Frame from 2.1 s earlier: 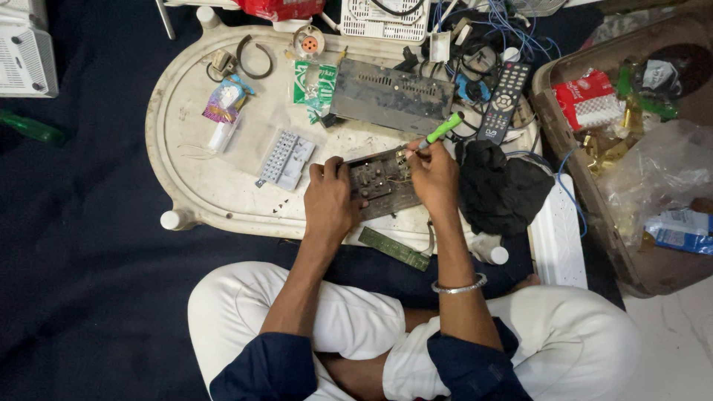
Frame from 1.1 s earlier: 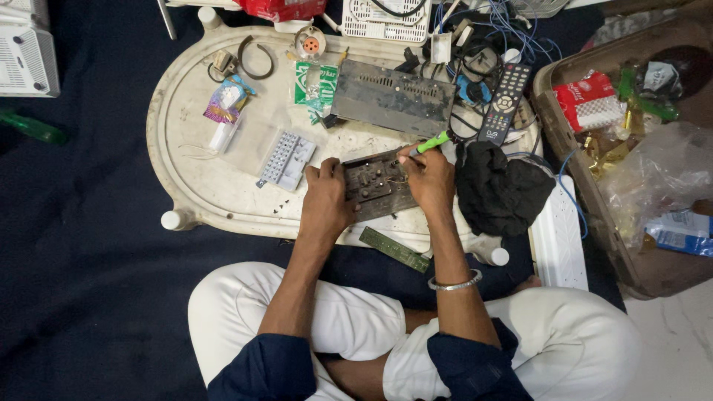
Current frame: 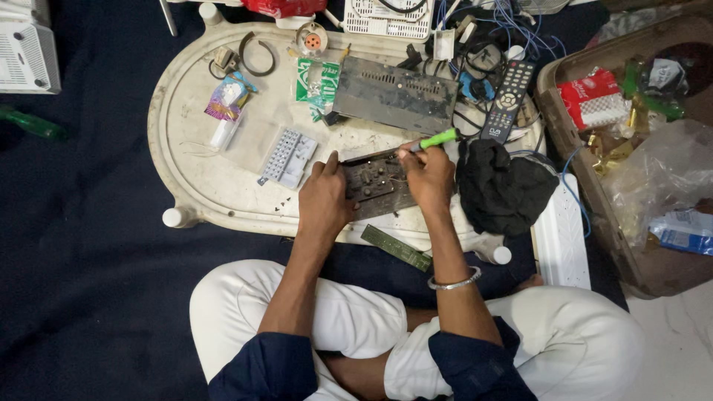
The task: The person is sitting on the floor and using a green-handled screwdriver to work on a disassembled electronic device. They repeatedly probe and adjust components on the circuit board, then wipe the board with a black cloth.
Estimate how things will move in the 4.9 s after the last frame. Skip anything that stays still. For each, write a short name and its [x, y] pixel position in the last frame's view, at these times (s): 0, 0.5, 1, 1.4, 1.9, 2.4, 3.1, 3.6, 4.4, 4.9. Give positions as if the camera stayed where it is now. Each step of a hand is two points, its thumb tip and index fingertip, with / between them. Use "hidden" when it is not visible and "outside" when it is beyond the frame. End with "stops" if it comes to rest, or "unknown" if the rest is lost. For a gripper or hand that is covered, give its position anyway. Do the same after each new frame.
green-handled screwdriver: [429, 141] [439, 138] [438, 138] [460, 135] [499, 142] [470, 140] [494, 137] [449, 140] [508, 132] [516, 137]
open black device chassis with circuit board: [379, 184] [382, 183] [382, 181] [387, 182] [401, 176] [394, 168] [392, 163] [380, 156] [394, 159] [401, 162]
narrow green circuit board: [397, 247] [397, 247] [397, 247] [397, 247] [420, 219] [414, 200] [414, 185] [404, 188] [425, 191] [414, 202]
left hand: [350, 208]/[337, 170] [352, 206]/[343, 178] [353, 208]/[341, 164] [355, 206]/[348, 179] [368, 203]/[354, 180] [364, 190]/[363, 179] [359, 166]/[359, 168] [334, 149]/[348, 169] [348, 150]/[353, 152] [366, 170]/[355, 150]
right hand: [404, 157]/[406, 152] [414, 151]/[419, 144] [413, 151]/[416, 146] [426, 135]/[427, 134] [463, 129]/[463, 127] [429, 131]/[431, 125] [446, 126]/[440, 124] [420, 135]/[420, 129] [464, 123]/[464, 120] [481, 127]/[478, 129]

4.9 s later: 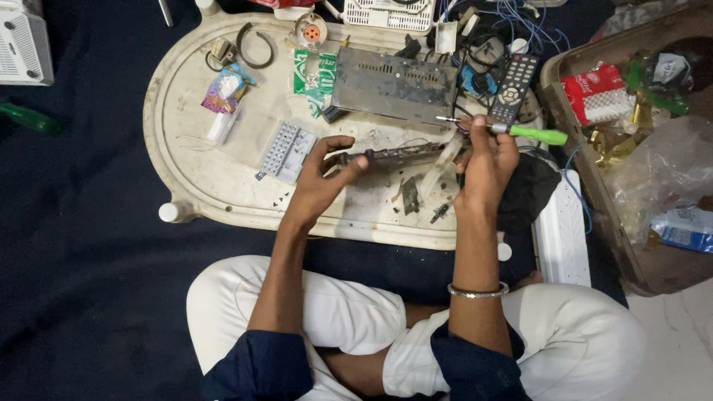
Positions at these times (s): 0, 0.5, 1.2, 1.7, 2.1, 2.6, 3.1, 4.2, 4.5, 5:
green-handled screwdriver: [515, 130] [514, 130] [474, 119] [477, 120] [462, 120] [435, 122] [394, 159] [382, 169] stops
open black device chassis with circuit board: [399, 156] [405, 175] [395, 166] stops
narrow green circuit board: [411, 196] [424, 225] [410, 219] [422, 224] [418, 226] [398, 228] stops
left hand: [363, 164]/[352, 144] [367, 223]/[379, 152] [370, 212]/[385, 174] [406, 220]/[412, 201] [415, 238]/[408, 206] [379, 193]/[366, 153] [375, 187]/[352, 146] stops
right hand: [480, 120]/[477, 122] [474, 124]/[474, 121] [439, 128]/[439, 133] [441, 127]/[440, 131] [428, 134]/[431, 138] [422, 149]/[417, 150] [394, 176]/[399, 169] [401, 177]/[393, 163] stops

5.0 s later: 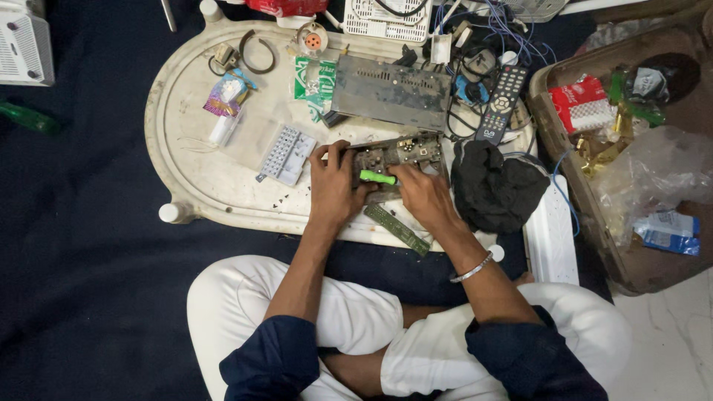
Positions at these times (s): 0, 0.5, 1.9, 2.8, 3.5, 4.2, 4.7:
green-handled screwdriver: [383, 178] [381, 181] [381, 169] [385, 181] [399, 148] [385, 142] [386, 142]
left hand: [373, 190]/[353, 150] [374, 195]/[355, 151] [377, 181]/[361, 153] [361, 180]/[357, 149] [375, 187]/[359, 152] [379, 193]/[355, 152] [376, 201]/[358, 167]
right hand: [403, 183]/[393, 169] [403, 179]/[393, 171] [398, 178]/[397, 168] [400, 189]/[391, 174] [399, 155]/[404, 146] [380, 148]/[393, 143] [383, 157]/[397, 159]

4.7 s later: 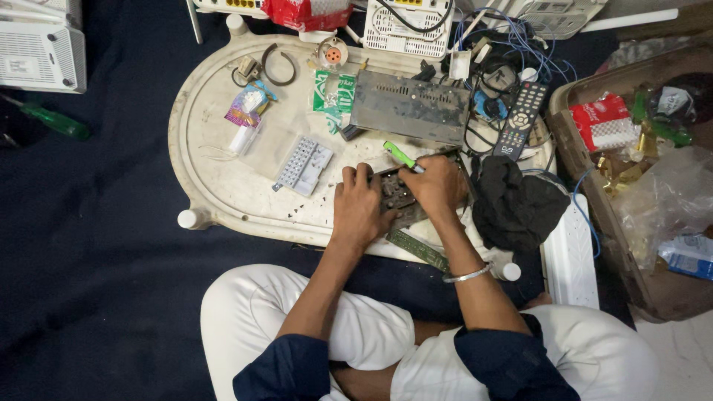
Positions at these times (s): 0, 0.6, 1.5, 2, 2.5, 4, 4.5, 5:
green-handled screwdriver: [404, 158] [399, 163] [393, 167] [392, 168] [393, 170] [390, 170] [418, 169] [424, 164]
right hand: [400, 173]/[415, 175] [400, 175]/[419, 176] [400, 179]/[415, 174] [401, 180]/[414, 175] [399, 181]/[412, 177] [400, 183]/[409, 180] [409, 184]/[408, 178] [413, 186]/[410, 175]

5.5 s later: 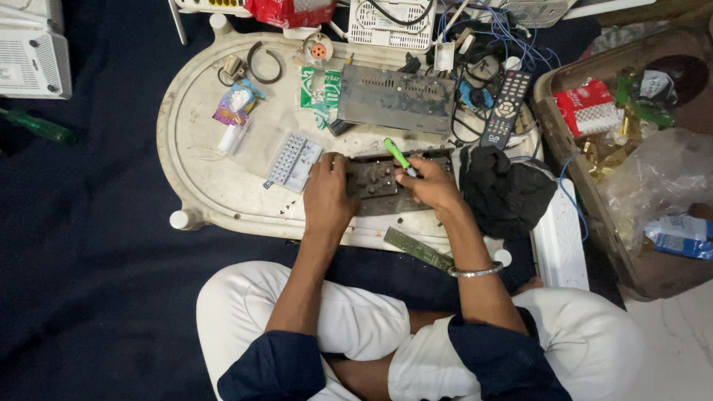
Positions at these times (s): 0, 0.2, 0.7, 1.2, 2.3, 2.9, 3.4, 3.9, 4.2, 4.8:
green-handled screwdriver: [401, 158] [404, 156] [408, 158] [391, 180] [383, 183] [381, 186] [393, 176] [405, 163] [410, 158] [402, 160]
left hand: [351, 201]/[344, 164] [357, 191]/[343, 164] [367, 199]/[347, 156] [377, 200]/[364, 155] [380, 195]/[356, 159] [376, 195]/[360, 163] [378, 190]/[362, 162] [379, 190]/[356, 158] [378, 205]/[355, 158] [350, 188]/[326, 169]
right hand: [397, 180]/[396, 171] [396, 184]/[396, 158] [396, 189]/[408, 181] [395, 191]/[400, 179] [403, 191]/[399, 178] [402, 194]/[396, 178] [402, 191]/[402, 173] [394, 180]/[397, 180] [391, 181]/[394, 175] [385, 179]/[389, 175]

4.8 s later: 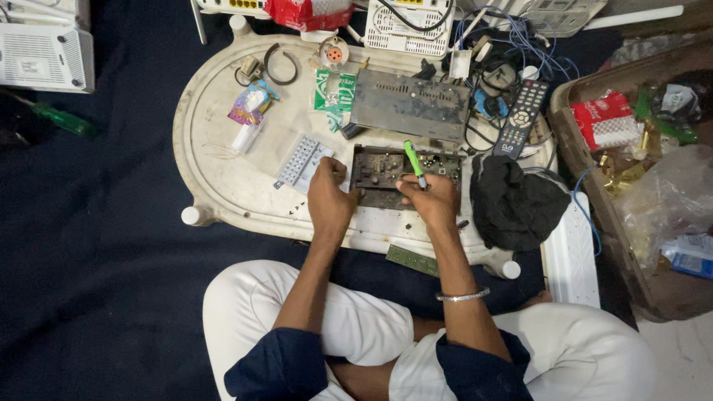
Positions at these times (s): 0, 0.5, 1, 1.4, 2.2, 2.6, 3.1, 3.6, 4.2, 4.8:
green-handled screwdriver: [416, 165] [411, 165] [412, 164] [411, 165] [408, 164] [407, 163] [409, 162] [411, 167] [398, 168] [395, 168]
left hand: [363, 191]/[340, 171] [351, 192]/[347, 180] [354, 184]/[352, 183] [355, 193]/[351, 184] [364, 187]/[363, 182] [368, 194]/[373, 183] [356, 195]/[368, 184] [363, 197]/[369, 187] [353, 198]/[368, 188] [348, 174]/[351, 165]
right hand: [398, 183]/[402, 178] [397, 185]/[402, 182] [398, 182]/[403, 179] [399, 185]/[402, 179] [396, 184]/[401, 185] [392, 181]/[402, 185] [386, 177]/[392, 178] [384, 177]/[389, 178] [377, 188]/[387, 178] [375, 194]/[384, 179]

